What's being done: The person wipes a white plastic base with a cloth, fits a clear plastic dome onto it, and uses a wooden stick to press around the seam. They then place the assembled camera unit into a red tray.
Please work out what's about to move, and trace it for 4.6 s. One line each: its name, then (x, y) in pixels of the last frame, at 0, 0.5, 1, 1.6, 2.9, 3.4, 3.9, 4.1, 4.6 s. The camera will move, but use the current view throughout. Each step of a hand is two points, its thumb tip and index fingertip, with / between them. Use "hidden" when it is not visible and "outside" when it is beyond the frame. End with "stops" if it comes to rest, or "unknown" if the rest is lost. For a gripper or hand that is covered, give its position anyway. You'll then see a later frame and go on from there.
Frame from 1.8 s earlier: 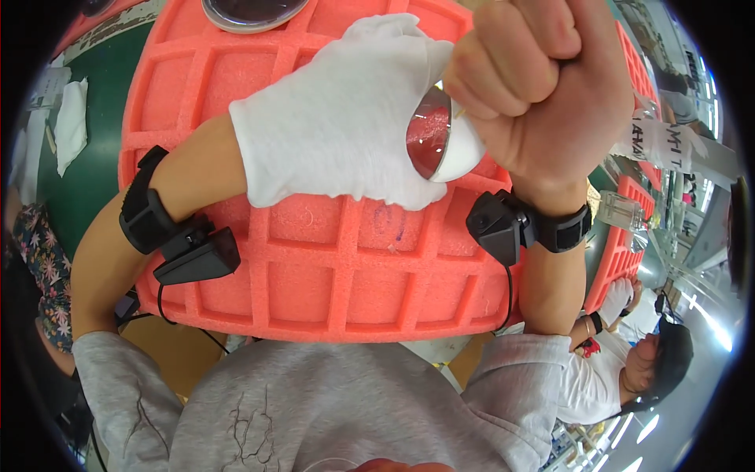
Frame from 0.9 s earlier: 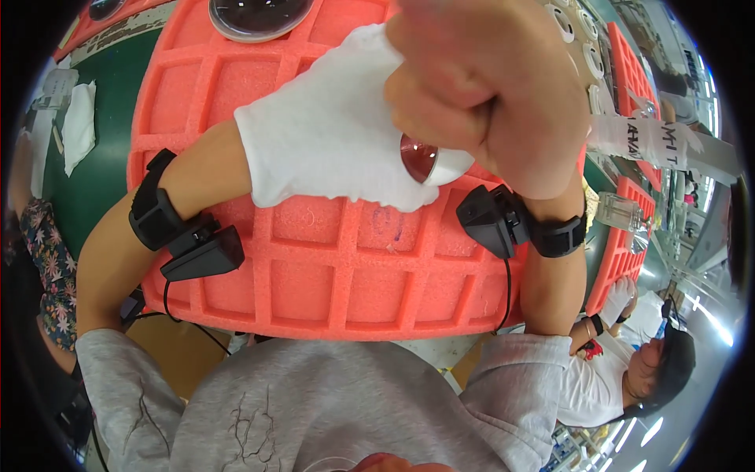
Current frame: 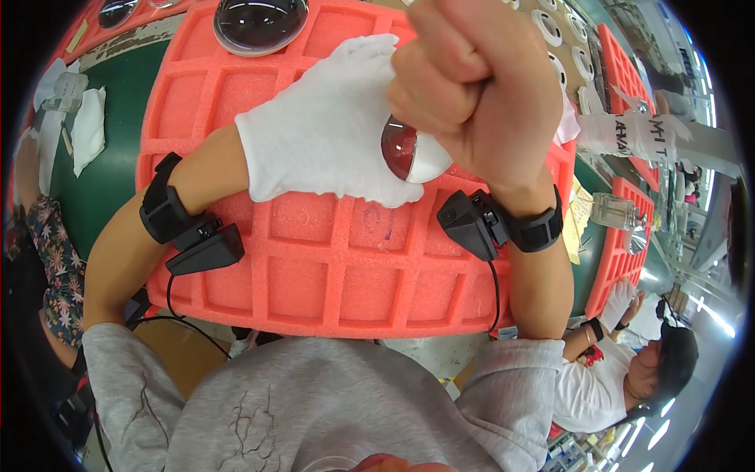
white and clear plastic dome housing: (414, 149) (423, 151) (424, 150) (418, 159) (417, 168) (415, 155) (416, 157) (416, 166) (418, 165)
thin wooden stick: hidden hidden hidden hidden hidden hidden hidden (486, 26) (505, 52)
left hand: (413, 179)/(428, 143) (411, 176)/(430, 145) (410, 182)/(416, 150) (406, 189)/(401, 164) (401, 189)/(426, 149) (402, 183)/(419, 144) (411, 182)/(435, 155) (412, 187)/(415, 160) (415, 187)/(417, 164)
right hand: outside/(512, 73) outside/(458, 96) outside/(479, 77) outside/(433, 86) outside/(496, 83) outside/(481, 85) outside/(488, 78) (412, 18)/(481, 109) (415, 55)/(501, 130)

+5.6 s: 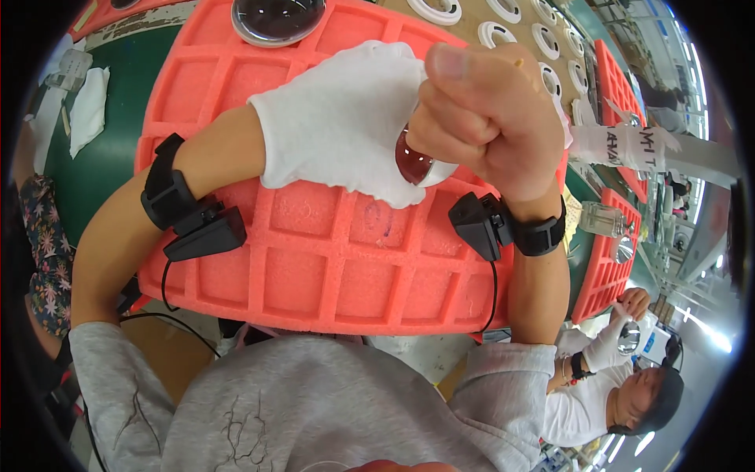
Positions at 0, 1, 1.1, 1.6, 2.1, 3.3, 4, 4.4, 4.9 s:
white and clear plastic dome housing: (420, 163) (418, 167) (422, 171) (408, 126) (420, 129) (411, 126) (405, 131) (409, 130) (412, 129)
thin wooden stick: (519, 64) hidden hidden hidden hidden (431, 130) (436, 135) (444, 133) (450, 132)
left hand: (409, 180)/(401, 162) (410, 197)/(419, 166) (423, 198)/(435, 155) (394, 178)/(422, 89) (373, 153)/(424, 105) (354, 128)/(392, 118) (342, 112)/(369, 114) (344, 118)/(362, 117) (357, 117)/(397, 102)
right hand: (435, 52)/(504, 133) (356, 62)/(439, 144) (385, 63)/(454, 148) (477, 93)/(481, 110) (410, 160)/(422, 79) (391, 172)/(417, 92) (388, 177)/(415, 85) (393, 172)/(417, 86) (396, 170)/(422, 85)

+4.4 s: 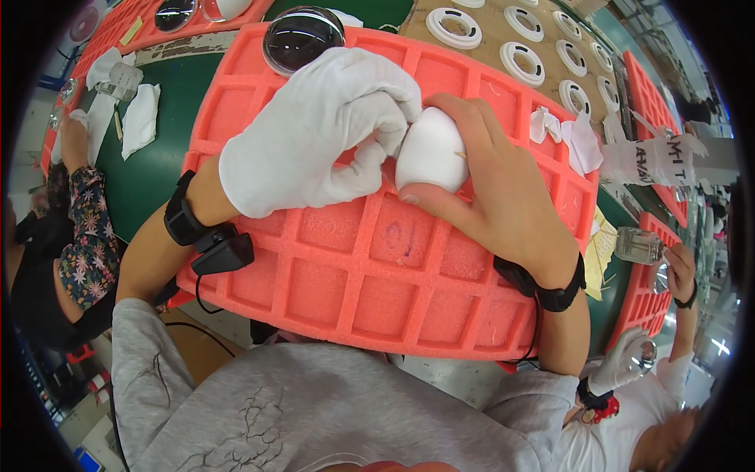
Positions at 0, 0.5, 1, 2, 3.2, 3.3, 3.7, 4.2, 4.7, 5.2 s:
left hand: (366, 142)/(377, 140) (376, 141)/(408, 125) (373, 146)/(402, 138) (374, 143)/(384, 143) (373, 161)/(378, 150) (374, 162)/(379, 151) (368, 166)/(372, 158) (368, 159)/(373, 153) (382, 151)/(410, 138) (385, 147)/(384, 143)

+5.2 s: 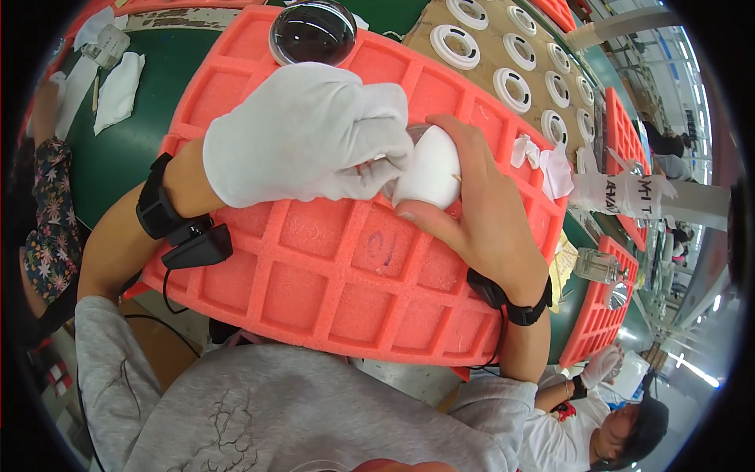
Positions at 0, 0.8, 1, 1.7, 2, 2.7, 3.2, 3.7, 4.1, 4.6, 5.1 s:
left hand: (380, 156)/(382, 153) (367, 165)/(376, 159) (364, 166)/(371, 161) (358, 168)/(365, 162) (355, 176)/(363, 166) (363, 159)/(390, 140) (378, 168)/(423, 146) (374, 166)/(404, 158) (390, 168)/(403, 157) (390, 172)/(401, 164) (383, 172)/(379, 164)

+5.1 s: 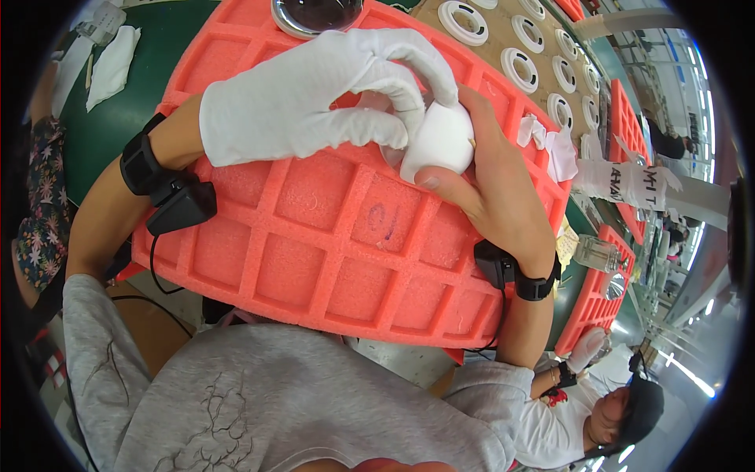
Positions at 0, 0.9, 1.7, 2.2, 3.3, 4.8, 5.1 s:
white and clear plastic dome housing: (432, 142) (427, 138) (423, 146) (425, 140) (419, 143) (432, 136) (441, 156)
thin wooden stick: (472, 142) hidden hidden (434, 133) (426, 128) (441, 130) (451, 143)
left hand: (388, 140)/(384, 132) (376, 134)/(369, 128) (394, 133)/(408, 117) (411, 119)/(413, 101) (409, 120)/(408, 108) (419, 154)/(459, 110) (428, 170)/(444, 140)
right hand: (413, 179)/(448, 92) (415, 173)/(453, 92) (467, 150)/(465, 128) (455, 140)/(456, 132) (446, 139)/(455, 131) (468, 137)/(472, 129) (473, 157)/(475, 145)

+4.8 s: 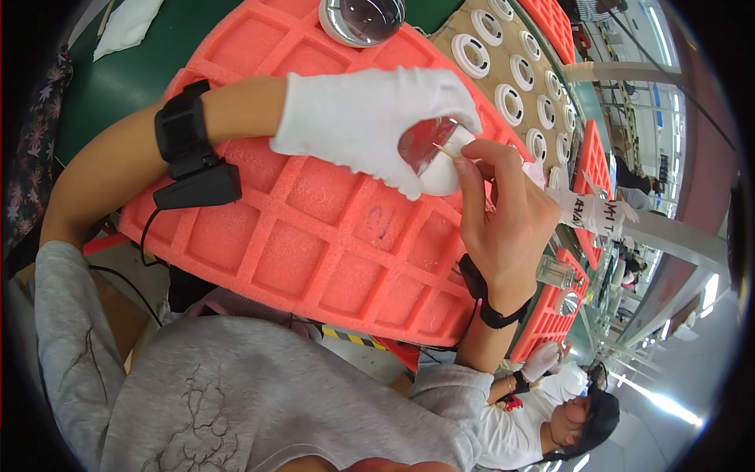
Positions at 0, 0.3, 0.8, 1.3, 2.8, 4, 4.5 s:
white and clear plastic dome housing: (436, 155) (439, 172) (435, 165) (430, 164) hidden (432, 166) (433, 166)
thin wooden stick: (446, 151) (452, 164) (459, 154) (459, 157) (461, 161) stops
left hand: (422, 168)/(463, 137) (426, 183)/(444, 159) (408, 200)/(460, 141) (398, 191)/(462, 136) unknown
right hand: (467, 161)/(473, 155) (468, 178)/(473, 168) (472, 163)/(480, 154) (475, 164)/(478, 157) stops

